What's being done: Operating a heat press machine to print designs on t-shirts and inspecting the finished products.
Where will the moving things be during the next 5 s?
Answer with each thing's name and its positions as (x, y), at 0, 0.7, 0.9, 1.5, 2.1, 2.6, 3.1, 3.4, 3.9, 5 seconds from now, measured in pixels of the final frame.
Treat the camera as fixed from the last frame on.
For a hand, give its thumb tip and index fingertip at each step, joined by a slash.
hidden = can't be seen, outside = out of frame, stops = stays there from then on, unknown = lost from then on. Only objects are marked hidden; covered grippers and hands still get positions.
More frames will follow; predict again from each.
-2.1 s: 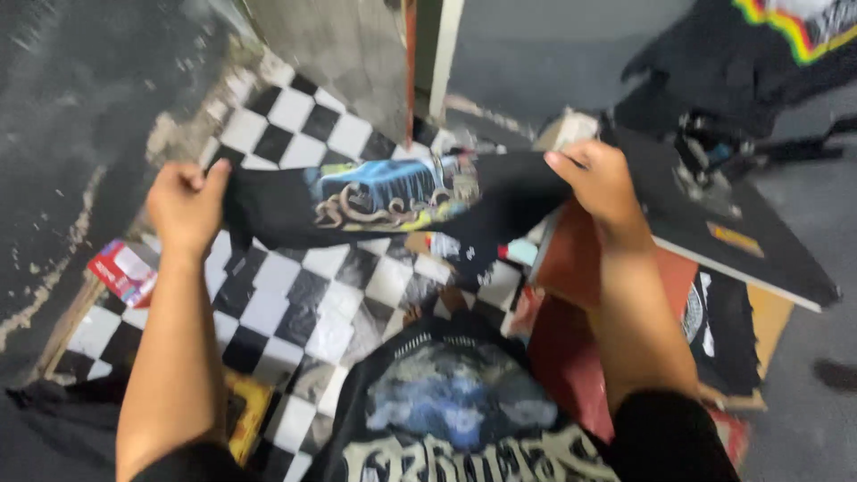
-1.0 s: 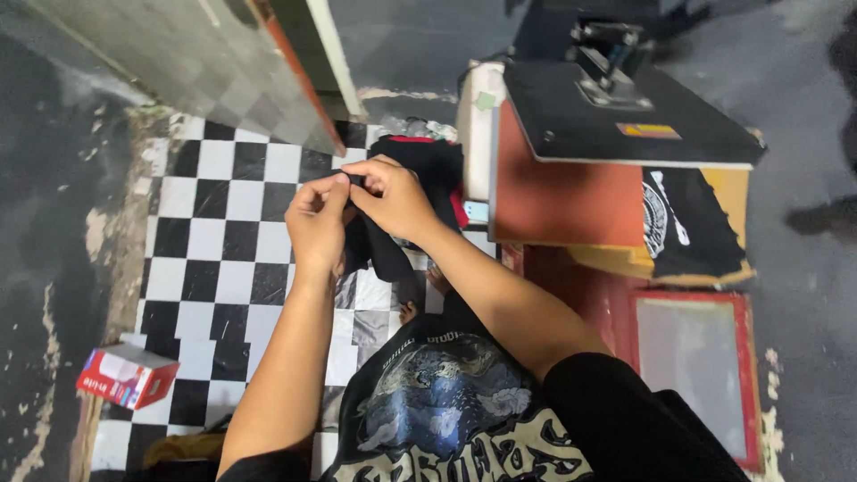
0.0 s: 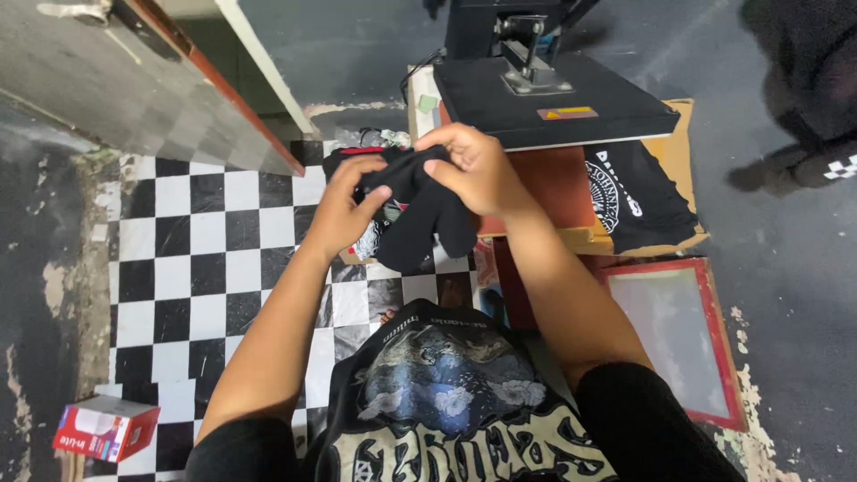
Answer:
black T-shirt with colorful graphic: (418, 204) (386, 198) (387, 200) (388, 211) (334, 215) (302, 214) (315, 205) (334, 204) (356, 250) (371, 180)
left hand: (386, 191)/(385, 166) (311, 197)/(301, 188) (313, 198)/(305, 189) (317, 204)/(308, 196) (225, 219)/(216, 215) (227, 229)/(228, 233) (228, 190)/(216, 183) (273, 223)/(266, 214) (302, 226)/(297, 223) (348, 220)/(348, 208)
right hand: (425, 167)/(415, 143) (463, 174)/(454, 156) (459, 186)/(451, 172) (459, 193)/(455, 180) (401, 176)/(406, 152) (355, 168)/(354, 160) (378, 176)/(388, 163) (400, 222)/(398, 209) (409, 227)/(408, 219) (436, 207)/(435, 190)

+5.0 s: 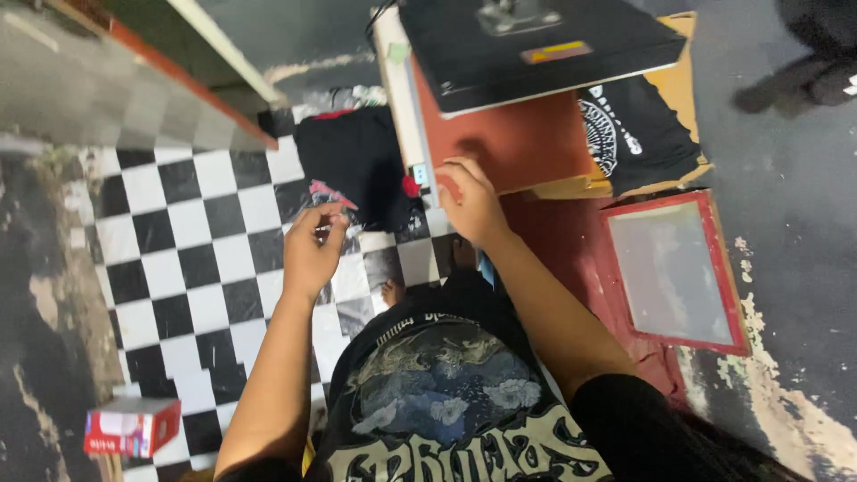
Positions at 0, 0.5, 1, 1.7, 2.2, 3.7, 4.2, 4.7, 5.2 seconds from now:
black Ramones T-shirt with white logo: (636, 134) (636, 134) (636, 134) (636, 134) (636, 134) (636, 134) (636, 134) (636, 134) (578, 108)
left hand: (345, 223)/(342, 210) (376, 168)/(370, 152) (390, 115)/(379, 92) (381, 93)/(373, 71) (397, 97)/(387, 80) (442, 189)/(433, 171) (440, 192)/(431, 178) (447, 188)/(440, 179) (486, 184)/(484, 167)
right hand: (439, 190)/(435, 173) (490, 131)/(485, 110) (529, 59)/(530, 31) (507, 61)/(511, 31) (521, 60)/(525, 26) (563, 157)/(565, 145) (551, 166)/(553, 163) (550, 179)/(548, 174) (600, 124)/(601, 116)

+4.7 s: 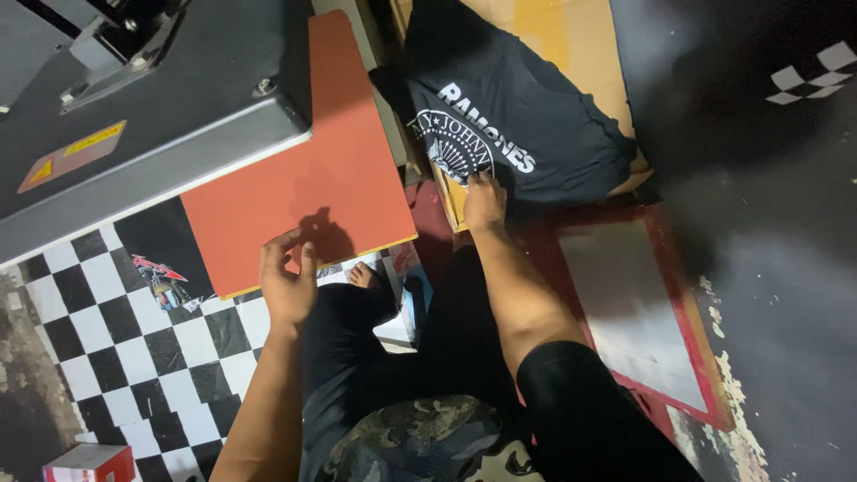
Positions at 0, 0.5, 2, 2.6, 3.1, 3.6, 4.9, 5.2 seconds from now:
black Ramones T-shirt with white logo: (506, 123) (429, 139) (270, 281) (262, 281) (272, 276) (271, 266) (279, 255) (285, 255)
left hand: (311, 245)/(300, 235) (334, 249)/(325, 230) (182, 307)/(172, 291) (142, 290)/(137, 283) (138, 301)/(146, 307) (145, 293)/(134, 286) (138, 228)/(144, 234) (168, 237)/(161, 220)
right hand: (474, 187)/(471, 180) (451, 162)/(447, 154) (331, 233)/(315, 222) (379, 214)/(374, 205) (386, 198)/(387, 190) (394, 185)/(391, 176) (432, 224)/(430, 208) (416, 228)/(422, 215)

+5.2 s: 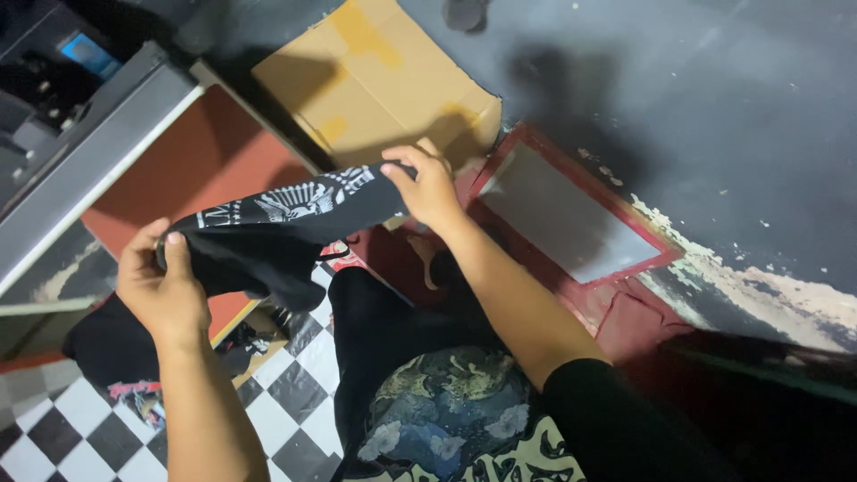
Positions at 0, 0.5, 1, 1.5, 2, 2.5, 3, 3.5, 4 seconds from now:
black Ramones T-shirt with white logo: (284, 221) (296, 204) (322, 227) (247, 266) (256, 252) (273, 262) (299, 243) (297, 233) (273, 230)
left hand: (174, 241)/(165, 227) (163, 239)/(176, 234) (252, 235)/(252, 221) (84, 317)/(102, 309) (151, 316)/(153, 308) (254, 249)/(239, 241) (244, 254)/(227, 244) (212, 291)/(214, 290) (181, 287)/(179, 282)
right hand: (386, 171)/(387, 158) (392, 131)/(382, 125) (287, 191)/(292, 184) (321, 210)/(301, 195) (276, 191)/(284, 198) (259, 243)/(240, 226) (307, 191)/(302, 185) (333, 134)/(335, 132) (334, 137)/(333, 127)

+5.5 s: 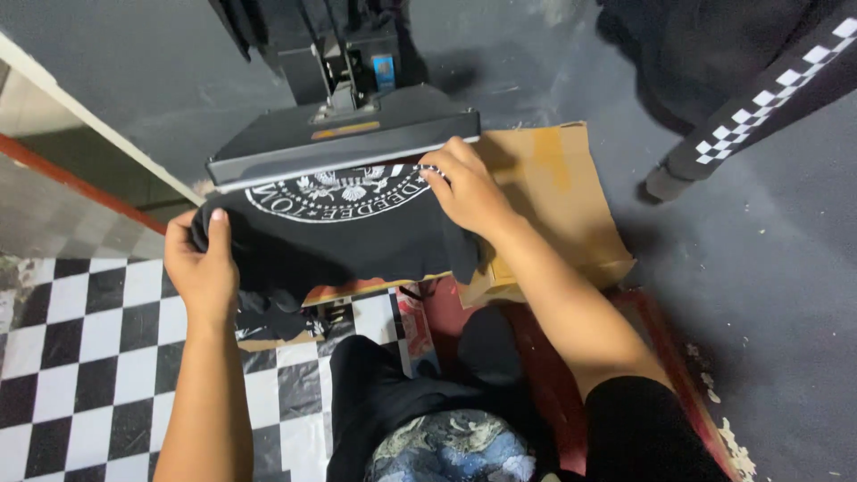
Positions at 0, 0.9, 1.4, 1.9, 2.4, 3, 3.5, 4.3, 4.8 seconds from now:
black Ramones T-shirt with white logo: (341, 225) (355, 256) (378, 285) (391, 319) (440, 282) (442, 287) (441, 287) (397, 271) (359, 243)
left hand: (220, 215)/(209, 218) (257, 266)/(252, 264) (291, 295)/(293, 295) (319, 358)/(304, 331) (440, 285)/(443, 271) (441, 296)/(435, 290) (429, 295)/(427, 286) (345, 249)/(341, 255) (288, 248)/(282, 243)
right hand: (426, 174)/(422, 164) (431, 227)/(434, 221) (448, 279)/(447, 274) (455, 318)/(456, 306) (441, 284)/(432, 269) (445, 281)/(439, 266) (442, 285)/(436, 268) (440, 281)/(444, 269) (424, 235)/(429, 226)

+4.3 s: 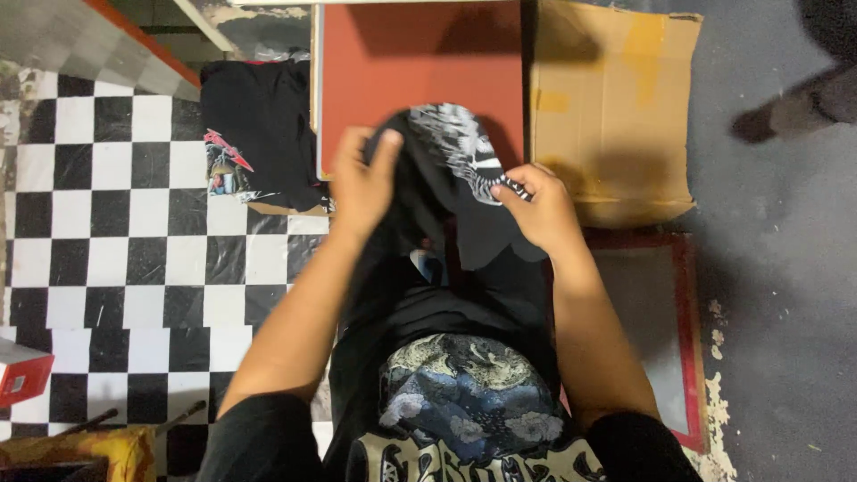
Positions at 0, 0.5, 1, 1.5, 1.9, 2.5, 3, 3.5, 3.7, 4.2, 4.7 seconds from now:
black Ramones T-shirt with white logo: (449, 174) (410, 130) (418, 137) (450, 161) (457, 155) (457, 194) (460, 191) (458, 198) (454, 203) (423, 162) (450, 187)
left hand: (393, 136)/(386, 141) (324, 121)/(316, 112) (304, 124)/(296, 106) (393, 135)/(387, 109) (460, 167)/(446, 127) (428, 162)/(431, 165) (421, 189)/(420, 173) (448, 186)/(461, 155) (453, 174)/(452, 148) (382, 112)/(383, 86) (457, 206)/(439, 101)
right hand: (495, 193)/(502, 181) (490, 135)/(499, 124) (530, 130)/(531, 117) (527, 148)/(536, 128) (447, 167)/(459, 159) (489, 140)/(491, 138) (495, 157)/(487, 143) (441, 210)/(451, 136) (461, 178)/(455, 163) (430, 226)/(444, 164) (438, 166)/(440, 156)

